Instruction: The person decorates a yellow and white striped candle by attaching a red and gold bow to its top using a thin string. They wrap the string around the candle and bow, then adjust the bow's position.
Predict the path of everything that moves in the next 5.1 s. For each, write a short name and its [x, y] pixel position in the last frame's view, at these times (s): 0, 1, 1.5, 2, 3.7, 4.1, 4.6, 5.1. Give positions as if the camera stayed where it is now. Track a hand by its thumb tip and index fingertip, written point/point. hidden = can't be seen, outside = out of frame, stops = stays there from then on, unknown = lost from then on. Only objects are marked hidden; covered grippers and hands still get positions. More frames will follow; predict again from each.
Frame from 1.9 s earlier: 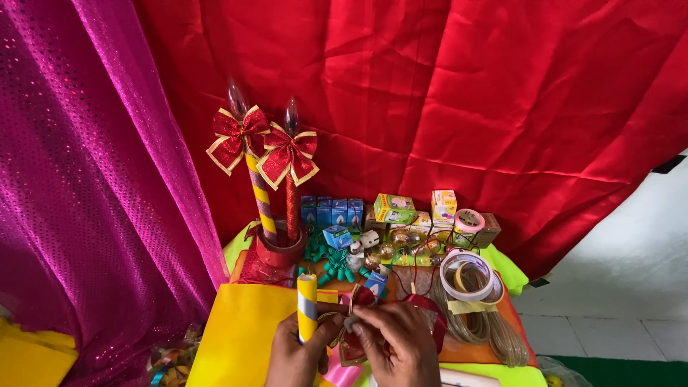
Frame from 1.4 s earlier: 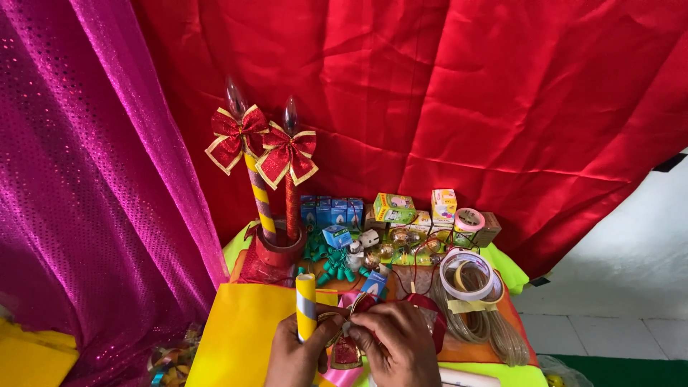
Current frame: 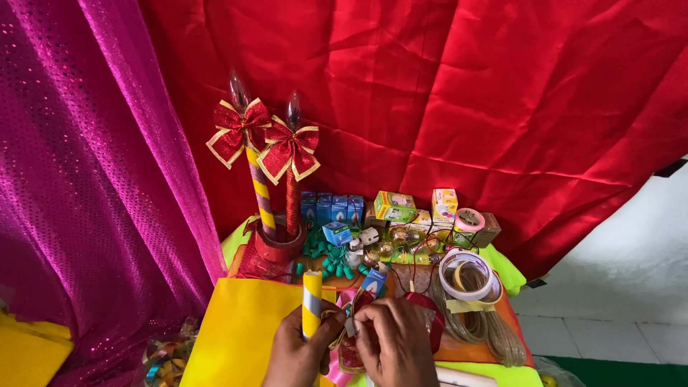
yellow and white striped candle with bulb and red fringe: [312, 312] [298, 311] [278, 312] [273, 328] [277, 331] [313, 335] [310, 331] [288, 343]
red and gold bow: [350, 326] [343, 320] [332, 306] [321, 296] [325, 301] [365, 357] [373, 337] [359, 309]
left hand: [339, 319]/[340, 316] [324, 311]/[327, 308] [303, 297]/[305, 295] [289, 291]/[294, 292] [297, 293]/[303, 292] [347, 334]/[349, 331] [337, 314]/[340, 320] [242, 289]/[270, 293]
right hand: [359, 327]/[366, 318] [356, 338]/[358, 327] [373, 323]/[374, 319] [373, 357]/[370, 349] outside [387, 334]/[385, 309] [393, 321]/[391, 308] [383, 316]/[383, 321]

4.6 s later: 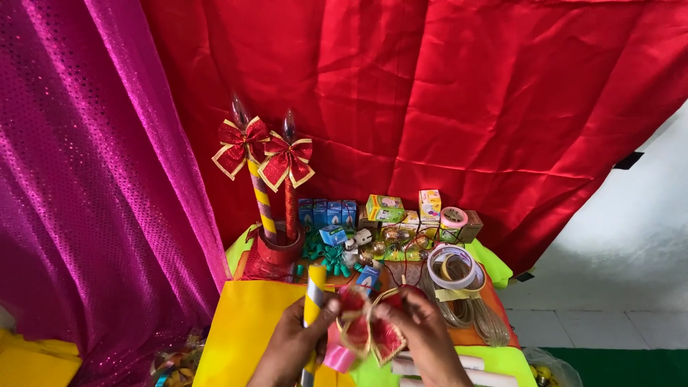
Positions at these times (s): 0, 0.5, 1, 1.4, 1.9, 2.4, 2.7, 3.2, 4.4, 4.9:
yellow and white striped candle with bulb and red fringe: [312, 320] [292, 335] [343, 309] [385, 292] [371, 297] [334, 300] [314, 306] [333, 310] [330, 309] [348, 327]
red and gold bow: [369, 322] [356, 300] [351, 282] [397, 263] [365, 296] [368, 298] [376, 293] [375, 301] [365, 317] [354, 312]
left hand: [336, 303]/[339, 310] [247, 288]/[273, 290] [253, 302]/[293, 284] [249, 281]/[269, 278] [365, 325]/[355, 297] [332, 317]/[334, 287] [309, 293]/[316, 277] [336, 300]/[329, 280] [325, 303]/[337, 288] [346, 324]/[338, 298]
right hand: [386, 308]/[384, 297] [377, 305]/[378, 310] [357, 317]/[364, 283] [416, 288]/[414, 278] [365, 315]/[365, 296] [382, 305]/[377, 283] [393, 294]/[387, 291] [386, 296]/[391, 298] [379, 315]/[380, 301] [374, 314]/[375, 289]

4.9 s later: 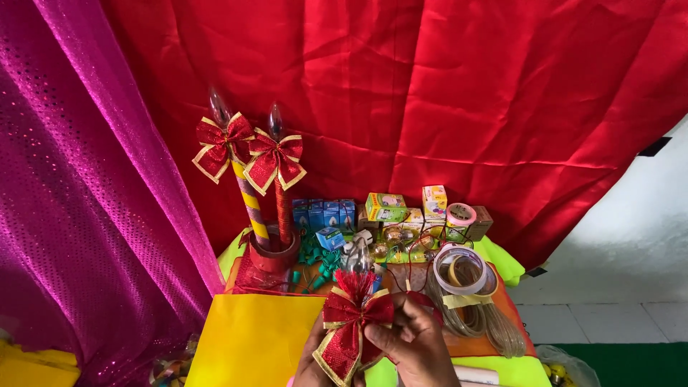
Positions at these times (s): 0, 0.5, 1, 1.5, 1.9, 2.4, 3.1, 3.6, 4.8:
yellow and white striped candle with bulb and red fringe: [348, 339] [351, 341] [352, 343] [350, 343] [346, 349] [343, 350] [346, 350] stops
left hand: [345, 337]/[337, 306] [348, 335]/[339, 301] [315, 322]/[359, 309] [343, 327]/[351, 317] [345, 330]/[349, 327] [342, 321]/[343, 308] [346, 323]/[349, 312] [345, 327]/[349, 312] [349, 332]/[351, 325]
right hand: [375, 328]/[376, 299] [373, 323]/[379, 309] [374, 323]/[378, 309] [368, 330]/[373, 314] [361, 336]/[363, 312] [364, 327]/[362, 309] [365, 324]/[360, 309] [365, 325]/[362, 310] [367, 327]/[366, 319]

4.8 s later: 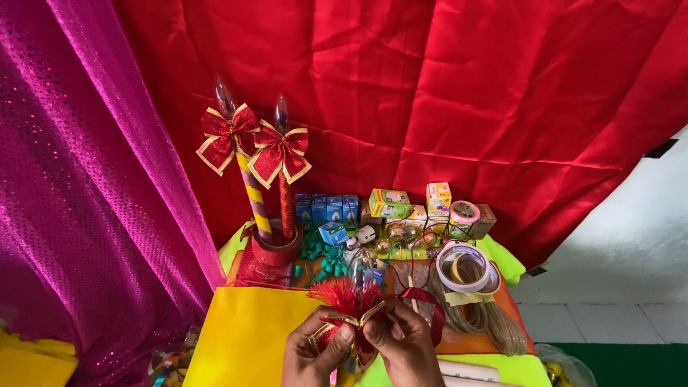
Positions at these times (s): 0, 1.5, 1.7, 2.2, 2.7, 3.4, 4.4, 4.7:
yellow and white striped candle with bulb and red fringe: [351, 349] [352, 345] [351, 347] [354, 349] [356, 347] [356, 342] [332, 318] [341, 307]
red and gold bow: [350, 325] [352, 317] [352, 318] [353, 324] [356, 317] [357, 304] [319, 266] [333, 251]
left hand: [352, 327]/[355, 320] [341, 316]/[348, 306] [343, 317]/[351, 310] [348, 320]/[357, 311] [346, 319]/[356, 312] [356, 331]/[353, 311] [302, 297]/[311, 281] [338, 311]/[343, 303]
right hand: [370, 323]/[369, 314] [361, 321]/[361, 303] [360, 323]/[362, 307] [360, 325]/[365, 312] [364, 316]/[366, 307] [373, 314]/[371, 301] [337, 355]/[338, 342] [345, 341]/[340, 330]

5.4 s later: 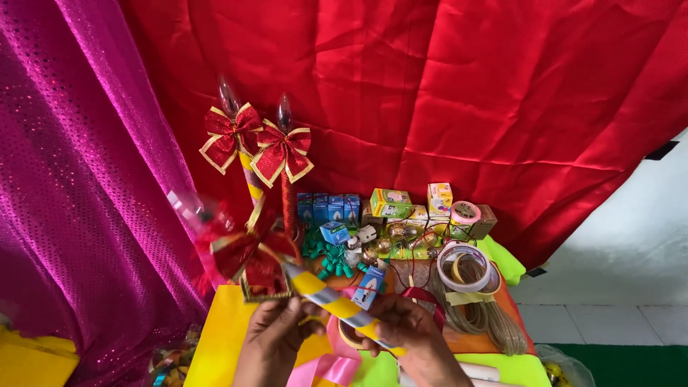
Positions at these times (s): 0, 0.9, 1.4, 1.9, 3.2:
yellow and white striped candle with bulb and red fringe: [306, 285] [369, 337] [282, 329] [295, 325] [350, 345]
red and gold bow: [256, 256] hidden hidden [305, 384] hidden
pink ribbon strip: [325, 368] [320, 371] [318, 373] [347, 322] [403, 329]
left hand: [293, 299]/[307, 287] [371, 338]/[356, 329] [269, 288]/[286, 275] [285, 293]/[295, 287] [362, 330]/[348, 309]
right hand: [382, 330]/[373, 316] [380, 308]/[380, 300] [336, 382]/[328, 360] [356, 333]/[353, 326] [404, 300]/[398, 298]

